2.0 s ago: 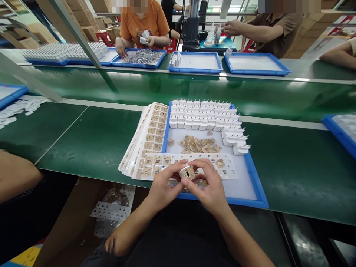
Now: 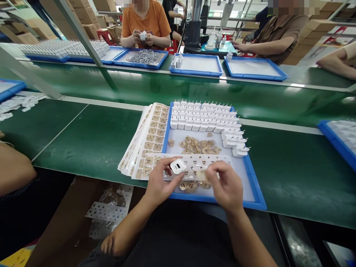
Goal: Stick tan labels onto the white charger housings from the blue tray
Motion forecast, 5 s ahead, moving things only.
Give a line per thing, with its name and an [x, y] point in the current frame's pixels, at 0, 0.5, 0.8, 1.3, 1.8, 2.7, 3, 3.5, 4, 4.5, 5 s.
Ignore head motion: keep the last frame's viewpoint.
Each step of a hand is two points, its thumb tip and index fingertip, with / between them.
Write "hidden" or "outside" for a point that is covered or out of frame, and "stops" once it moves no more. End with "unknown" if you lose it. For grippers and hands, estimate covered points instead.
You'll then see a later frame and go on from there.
white charger housing: [177, 166] [103, 131] [98, 133] [98, 133] [98, 133] [98, 133] [98, 133] [98, 133] [98, 133] hidden hidden
white charger housing: [240, 151] [240, 151] [240, 151] [240, 151] [240, 151] [242, 150] [191, 166] [194, 170] [190, 172] [192, 175] [191, 176]
tan label: [168, 160] [168, 160] [168, 160] [168, 160] [181, 168] [206, 181] [198, 184] [199, 200] [198, 180] [194, 177] [193, 176]
left hand: [180, 172]/[175, 160] [108, 133]/[95, 131] [105, 135]/[90, 133] [165, 157]/[168, 149] [163, 155]/[164, 149] [233, 149]/[235, 149] [190, 174]/[188, 157] [184, 170]/[192, 159] [189, 179]/[191, 163] [190, 181]/[194, 165] [189, 181]/[194, 166]
right hand: [208, 169]/[206, 170] [187, 156]/[181, 153] [168, 158]/[165, 155] [167, 157]/[161, 158] [178, 169]/[176, 171] [201, 181]/[199, 183] [204, 181]/[204, 183] [206, 193]/[207, 193] [202, 175]/[203, 175] [200, 170]/[201, 170] [199, 170]/[200, 171]

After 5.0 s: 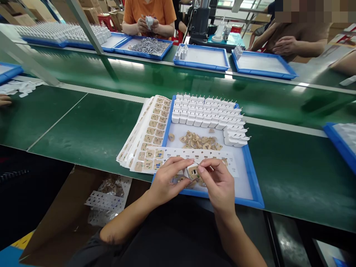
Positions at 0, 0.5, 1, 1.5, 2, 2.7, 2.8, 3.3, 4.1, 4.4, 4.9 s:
white charger housing: [191, 171] [191, 172] [191, 169] [193, 168] [193, 173] [194, 174] [193, 173] [190, 171] [192, 173] [191, 175] [173, 160]
tan label: [193, 172] [192, 172] [191, 169] [193, 170] [192, 177] [192, 176] [192, 174] [189, 171] [191, 177] [191, 178] [210, 167]
left hand: [189, 177]/[195, 161] [190, 176]/[195, 161] [187, 174]/[190, 162] [188, 174]/[190, 168] [190, 177]/[192, 172] [189, 177]/[191, 171] [189, 177]/[191, 171] [187, 175]/[189, 165] [187, 176]/[192, 173] [188, 177]/[192, 173] [175, 166]/[173, 151]
right hand: [200, 166]/[201, 167] [198, 167]/[199, 168] [186, 171]/[191, 158] [190, 170]/[191, 162] [195, 170]/[193, 168] [199, 173]/[193, 167] [198, 171]/[193, 164] [199, 175]/[197, 173] [194, 169]/[193, 170] [196, 170]/[193, 170] [213, 162]/[210, 161]

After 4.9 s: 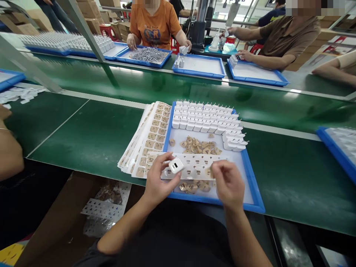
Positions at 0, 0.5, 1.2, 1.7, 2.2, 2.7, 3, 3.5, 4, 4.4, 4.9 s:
white charger housing: [176, 165] [106, 125] [96, 124] [96, 124] [96, 124] [96, 124] hidden hidden hidden hidden hidden
white charger housing: [176, 124] [176, 124] [176, 124] [176, 124] [176, 124] [180, 131] [184, 164] [189, 172] [191, 176] stops
white label backing sheet: [190, 166] [189, 166] [194, 166] [198, 167] [193, 162] stops
tan label: [162, 159] [162, 159] [162, 159] [168, 161] [174, 170] [182, 181] [187, 190] [192, 197] [195, 176] stops
left hand: [177, 171]/[174, 156] [112, 129]/[101, 124] [161, 151]/[162, 147] [167, 154]/[169, 150] [168, 135]/[169, 126] [180, 135]/[175, 130] [179, 164]/[179, 155] [191, 180]/[191, 163] [194, 184]/[196, 168] stops
right hand: [214, 167]/[211, 166] [200, 157]/[194, 152] [181, 151]/[176, 149] [169, 156]/[167, 158] [179, 172]/[177, 175] [186, 172]/[184, 174] [189, 184]/[189, 185] [196, 189]/[196, 190] [201, 172]/[201, 172] stops

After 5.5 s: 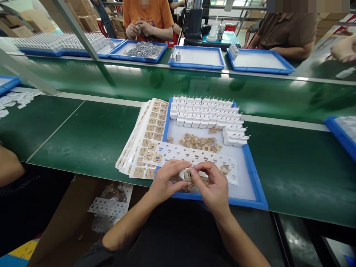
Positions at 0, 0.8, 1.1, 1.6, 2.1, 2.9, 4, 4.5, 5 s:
white charger housing: [187, 174] [187, 172] [183, 173] [183, 174] [184, 174] [103, 125] [96, 129] stops
white label backing sheet: [191, 159] [191, 159] [191, 159] [191, 159] [191, 159] [189, 160] [196, 156] [195, 155] [198, 155]
tan label: [157, 158] [157, 158] [157, 158] [157, 158] [157, 158] [157, 158] [157, 158] [162, 157] [188, 171]
left hand: [191, 181]/[193, 166] [186, 176]/[187, 166] [185, 176]/[187, 170] [185, 176]/[187, 172] [187, 180]/[186, 167] [108, 129]/[96, 126] [163, 146]/[160, 139] [163, 144]/[157, 142] [176, 127]/[179, 114]
right hand: [194, 169]/[194, 170] [186, 172]/[185, 164] [189, 170]/[185, 169] [190, 172]/[185, 169] [190, 172]/[186, 172] [185, 148]/[182, 145] [180, 144]/[176, 143] [172, 154]/[169, 157] [192, 167]/[188, 168]

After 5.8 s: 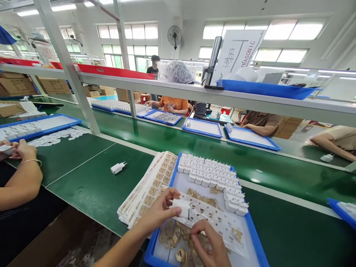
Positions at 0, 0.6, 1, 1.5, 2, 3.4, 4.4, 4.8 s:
white charger housing: [181, 208] [188, 222] [188, 223] [187, 222] stops
tan label: [190, 240] [189, 247] [191, 225] [191, 225] [190, 224] [185, 227] [184, 230] [186, 231]
left hand: [182, 209]/[180, 196] [190, 232]/[190, 214] [188, 236]/[188, 215] [188, 237]/[188, 215] [187, 236]/[188, 215] [184, 232]/[182, 219] [184, 233]/[180, 221] [186, 237]/[184, 222]
right hand: [195, 235]/[193, 240] [194, 244]/[194, 247] [198, 219]/[199, 222] [197, 219]/[198, 221] [196, 217]/[197, 220] [192, 220]/[186, 213] [189, 227]/[185, 213] [193, 219]/[190, 218]

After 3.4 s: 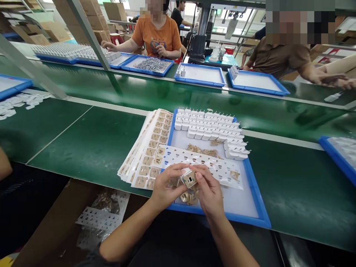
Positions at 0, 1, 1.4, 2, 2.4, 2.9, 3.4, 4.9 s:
white charger housing: [188, 177] [189, 181] [192, 181] [151, 153] [110, 138] [103, 140] stops
white label backing sheet: [199, 165] [199, 165] [199, 165] [199, 165] [200, 168] [201, 169] [205, 172] [206, 168]
tan label: [189, 179] [188, 182] [191, 183] [214, 147] hidden hidden hidden hidden
tan label: [158, 159] [158, 159] [158, 159] [158, 159] [158, 159] [158, 159] [158, 159] [171, 167]
left hand: [189, 184]/[186, 175] [189, 185]/[184, 177] [190, 187]/[188, 178] [153, 157]/[145, 145] [115, 141]/[104, 137] [167, 153]/[166, 141] [170, 156]/[170, 146] [172, 164]/[172, 146]
right hand: [197, 173]/[189, 168] [194, 180]/[189, 170] [197, 174]/[194, 174] [215, 151]/[213, 143] [186, 153]/[182, 148] [192, 154]/[187, 153] [171, 163]/[166, 160] [177, 166]/[172, 168]

